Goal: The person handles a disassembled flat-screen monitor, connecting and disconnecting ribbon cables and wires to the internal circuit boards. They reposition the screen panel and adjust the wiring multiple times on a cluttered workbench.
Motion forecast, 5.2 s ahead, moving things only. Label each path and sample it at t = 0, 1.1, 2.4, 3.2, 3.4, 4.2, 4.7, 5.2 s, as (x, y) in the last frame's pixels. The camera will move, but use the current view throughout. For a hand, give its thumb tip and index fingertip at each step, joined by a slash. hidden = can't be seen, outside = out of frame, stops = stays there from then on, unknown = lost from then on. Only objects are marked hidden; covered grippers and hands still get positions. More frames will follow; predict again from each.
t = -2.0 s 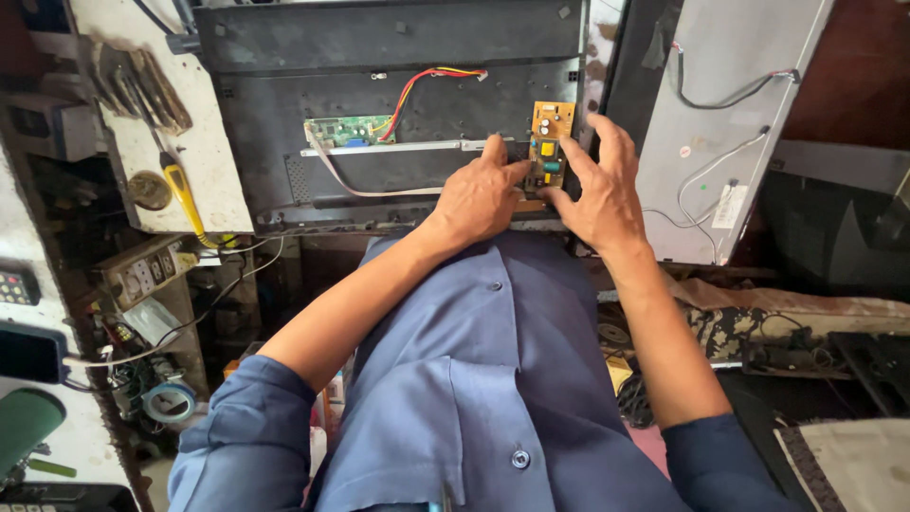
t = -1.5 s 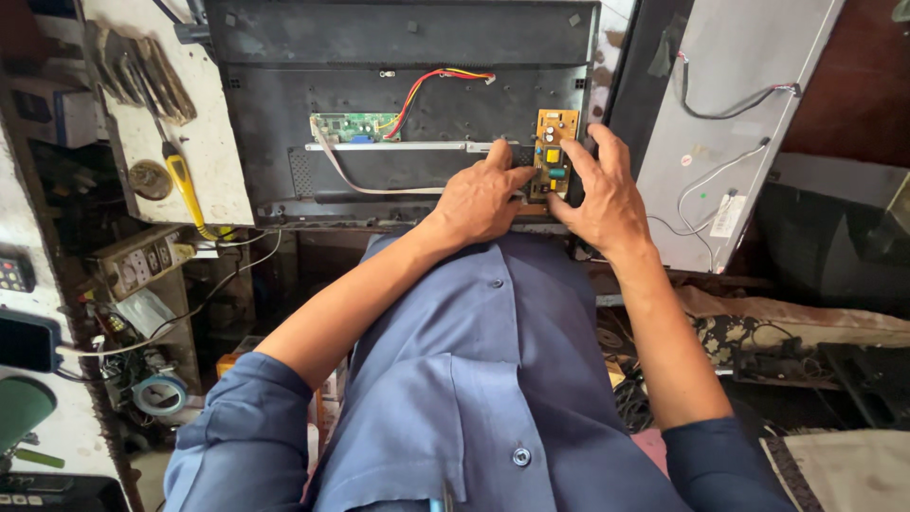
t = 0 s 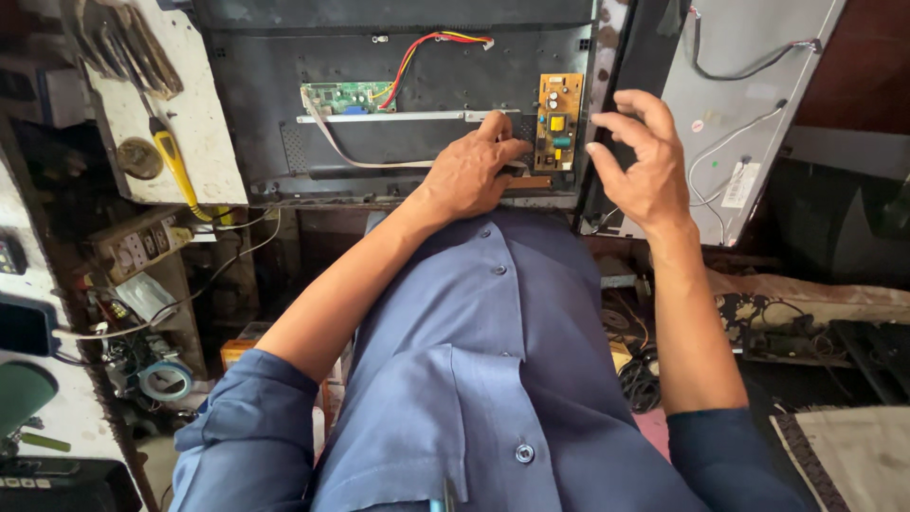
left hand: (506, 180)/(525, 150) (529, 188)/(534, 141) (530, 185)/(537, 135) (522, 186)/(514, 132) (523, 186)/(515, 132) (529, 180)/(519, 136) (549, 166)/(550, 122) (552, 165)/(553, 116)
right hand: (592, 147)/(596, 118) (585, 147)/(593, 127) (557, 134)/(561, 113) (553, 132)/(556, 110) (551, 133)/(559, 111) (561, 134)/(567, 114) (620, 148)/(626, 141) (612, 163)/(596, 149)

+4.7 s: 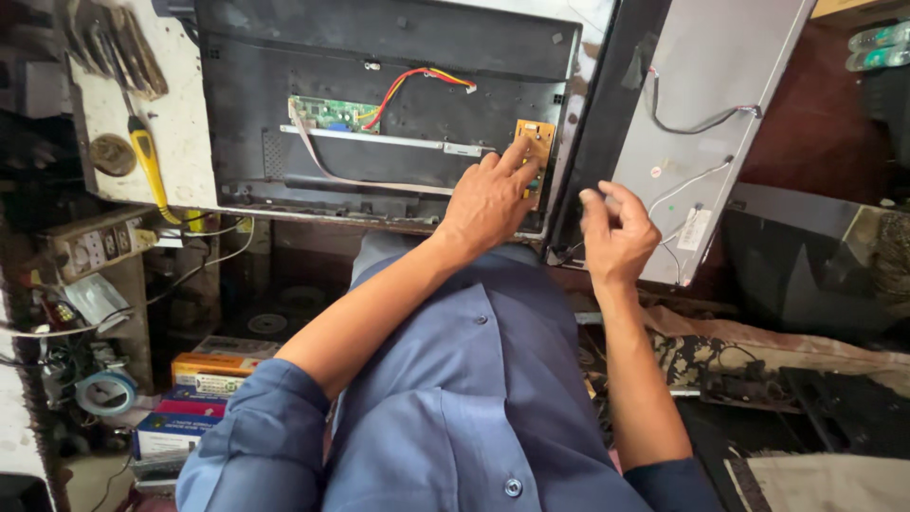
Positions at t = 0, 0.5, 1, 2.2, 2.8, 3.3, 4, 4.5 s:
left hand: (531, 205)/(534, 164) (533, 204)/(537, 159) (544, 281)/(579, 229) (525, 170)/(523, 158) (527, 169)/(525, 158) (528, 174)/(528, 163) (452, 184)/(459, 162) (416, 197)/(422, 184)
right hand: (596, 194)/(602, 187) (589, 207)/(575, 193) (586, 184)/(507, 165) (593, 221)/(591, 214) (591, 228)/(589, 220) (587, 228)/(585, 221) (603, 223)/(605, 213) (594, 216)/(595, 212)

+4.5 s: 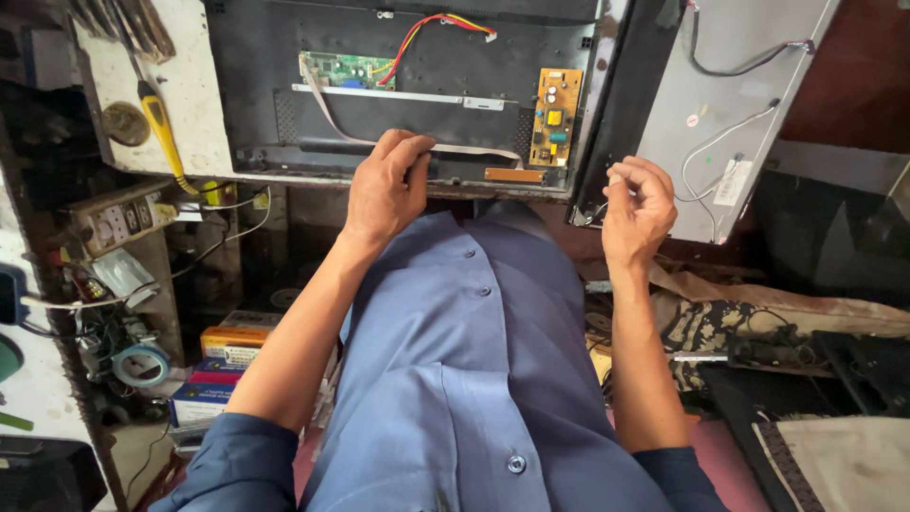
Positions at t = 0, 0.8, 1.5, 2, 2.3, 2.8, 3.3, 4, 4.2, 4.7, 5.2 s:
left hand: (424, 157)/(430, 143) (415, 181)/(421, 171) (582, 344)/(640, 300) (421, 169)/(428, 155) (420, 170)/(425, 160) (420, 169)/(426, 156) (409, 161)/(415, 150) stops
right hand: (615, 174)/(616, 169) (614, 181)/(615, 175) (604, 180)/(499, 159) (710, 201)/(713, 192) (648, 186)/(642, 177) (586, 149)/(584, 139) (605, 150)/(603, 141) (616, 161)/(613, 151) (615, 161)/(612, 150) (610, 162)/(608, 153) (597, 168)/(593, 158)

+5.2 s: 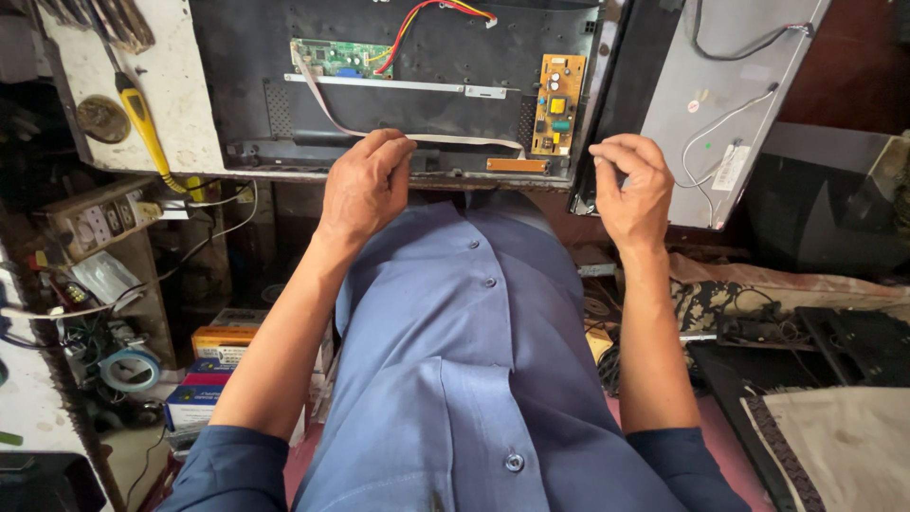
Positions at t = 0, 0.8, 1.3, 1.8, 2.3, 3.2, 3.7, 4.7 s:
red and yellow wire harness: (425, 4) (425, 4) (425, 4) (425, 4) (425, 4) (425, 4) (425, 4) (429, 73)
left hand: (406, 155)/(410, 144) (400, 157)/(406, 148) (399, 158)/(405, 149) (399, 157)/(405, 148) (399, 161)/(405, 149) (398, 153)/(406, 140) (411, 119)/(417, 99) (524, 83)/(525, 76)
right hand: (601, 157)/(597, 147) (603, 151)/(599, 143) (603, 151)/(600, 144) (603, 151)/(600, 143) (603, 153)/(599, 145) (543, 156)/(565, 100) (547, 151)/(569, 103) (557, 137)/(604, 85)

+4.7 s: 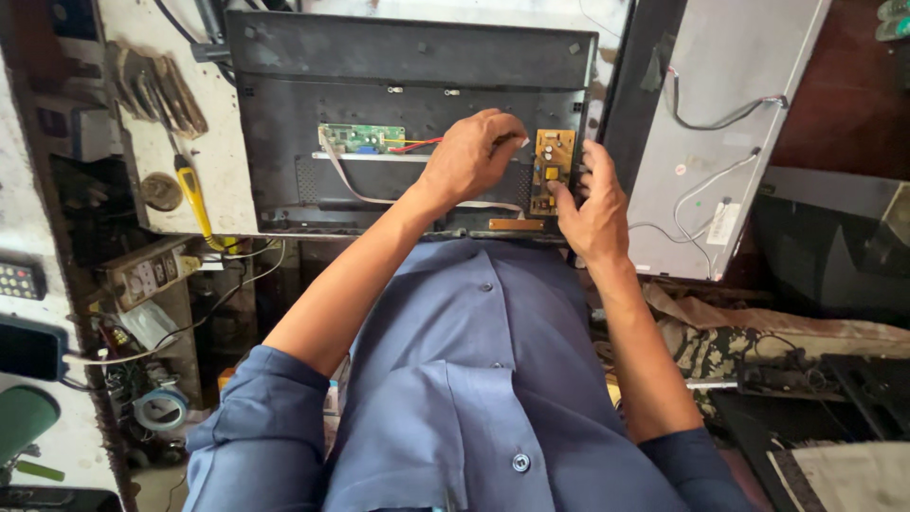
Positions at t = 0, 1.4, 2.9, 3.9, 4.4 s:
red and yellow wire harness: (429, 142) (430, 132) (475, 83) (472, 82) (475, 96)
left hand: (518, 140)/(519, 135) (518, 125)/(519, 122) (460, 86)/(468, 70) (461, 89)/(468, 70) (454, 97)/(468, 78)
right hand: (552, 184)/(590, 138) (561, 186)/(584, 144) (563, 321)/(556, 328) (568, 272)/(570, 250) (501, 112)/(501, 89)

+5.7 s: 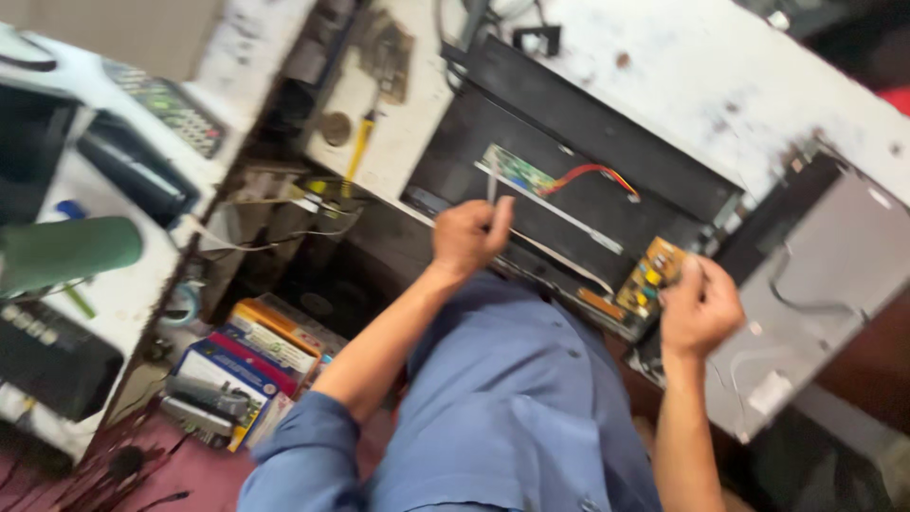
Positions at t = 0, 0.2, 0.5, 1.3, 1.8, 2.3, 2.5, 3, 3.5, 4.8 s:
left hand: (512, 202)/(494, 226) (499, 214)/(479, 240) (511, 236)/(509, 229) (412, 248)/(406, 241) (374, 202)/(324, 197) (437, 257)/(426, 251) (466, 281)/(453, 270) (528, 309)/(488, 273) (480, 309)/(472, 271) (493, 273)/(478, 243)
right hand: (693, 261)/(692, 257) (701, 260)/(701, 256) (714, 279)/(713, 277) (607, 347)/(594, 348) (574, 331)/(555, 328) (549, 342)/(545, 332) (545, 347)/(549, 340) (541, 333)/(540, 332) (518, 324)/(522, 324) (604, 324)/(603, 316)

